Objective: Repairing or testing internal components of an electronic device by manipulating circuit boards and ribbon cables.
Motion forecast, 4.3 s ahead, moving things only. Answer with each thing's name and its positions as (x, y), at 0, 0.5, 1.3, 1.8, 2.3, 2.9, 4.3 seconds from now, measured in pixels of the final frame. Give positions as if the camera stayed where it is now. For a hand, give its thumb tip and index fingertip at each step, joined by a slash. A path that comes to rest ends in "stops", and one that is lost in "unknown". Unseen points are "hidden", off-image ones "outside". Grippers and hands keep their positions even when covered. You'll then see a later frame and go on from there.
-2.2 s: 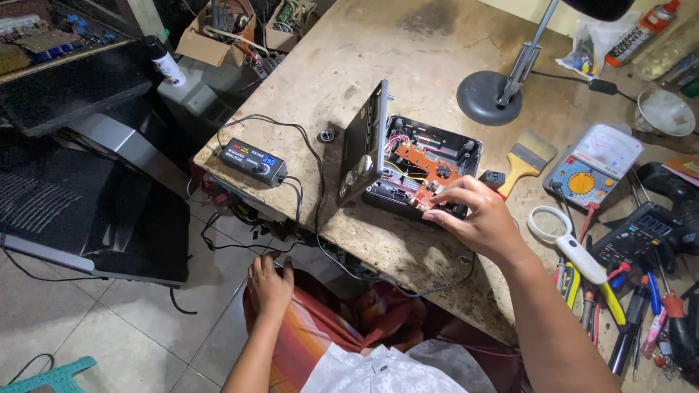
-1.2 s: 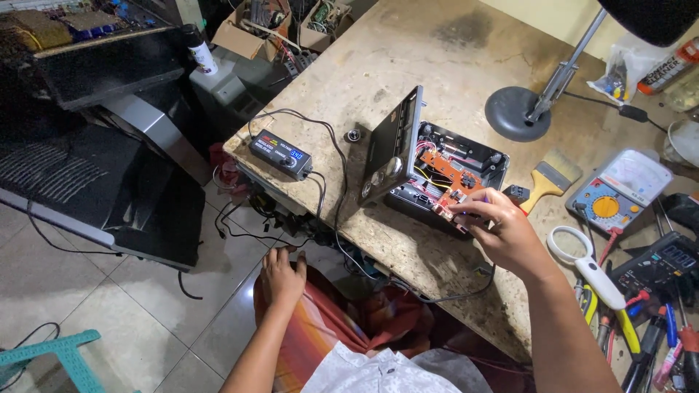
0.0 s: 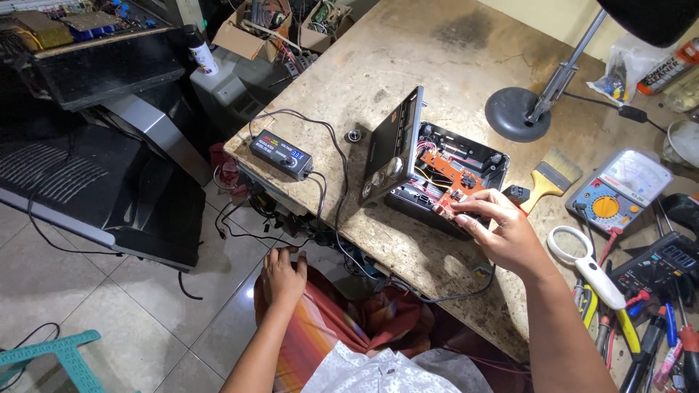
left hand: (301, 256)/(294, 254) (301, 256)/(293, 254) (300, 256)/(292, 254) (290, 249)/(287, 246) (292, 163)/(285, 158) stops
right hand: (459, 220)/(454, 209) (457, 219)/(458, 209) (474, 207)/(475, 194) (466, 219)/(459, 210) (500, 198)/(500, 196) (510, 196)/(512, 196) (510, 196)/(511, 197)

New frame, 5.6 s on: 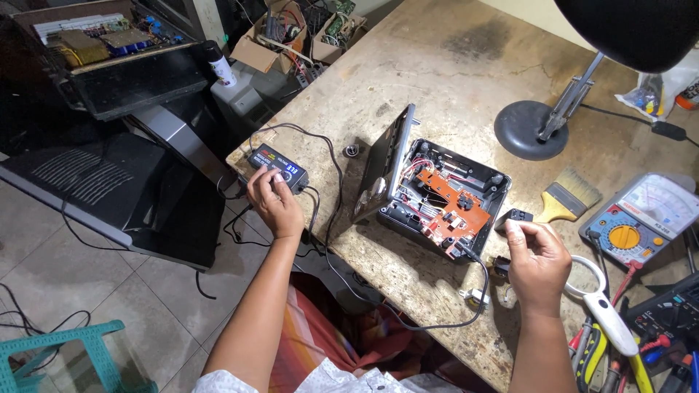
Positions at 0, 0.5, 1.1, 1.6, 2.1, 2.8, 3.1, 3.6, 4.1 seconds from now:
right hand: (510, 222)/(511, 222) (509, 221)/(510, 222) (512, 221)/(513, 221) (511, 221)/(511, 221) (509, 220)/(509, 222) (496, 221)/(500, 215) (472, 204)/(470, 191) (461, 205)/(457, 198) (461, 201)/(461, 194)

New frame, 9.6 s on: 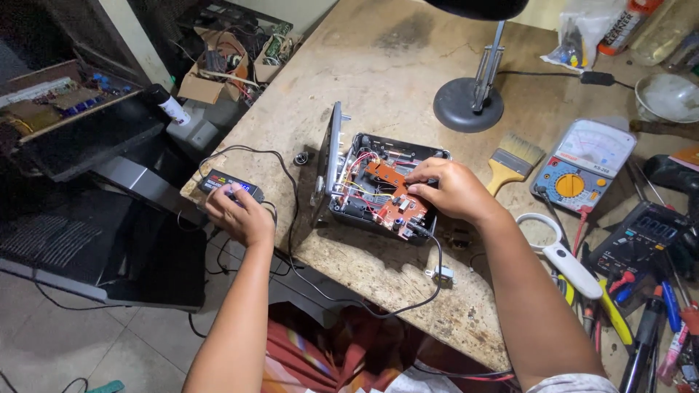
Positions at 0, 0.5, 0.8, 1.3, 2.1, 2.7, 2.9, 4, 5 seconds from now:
left hand: (234, 188)/(229, 191) (237, 185)/(226, 184) (235, 184)/(225, 184) (235, 184)/(225, 183) (234, 186)/(226, 185) (236, 187)/(227, 185) (236, 187)/(226, 185) (237, 188)/(228, 187) (246, 197)/(227, 193)

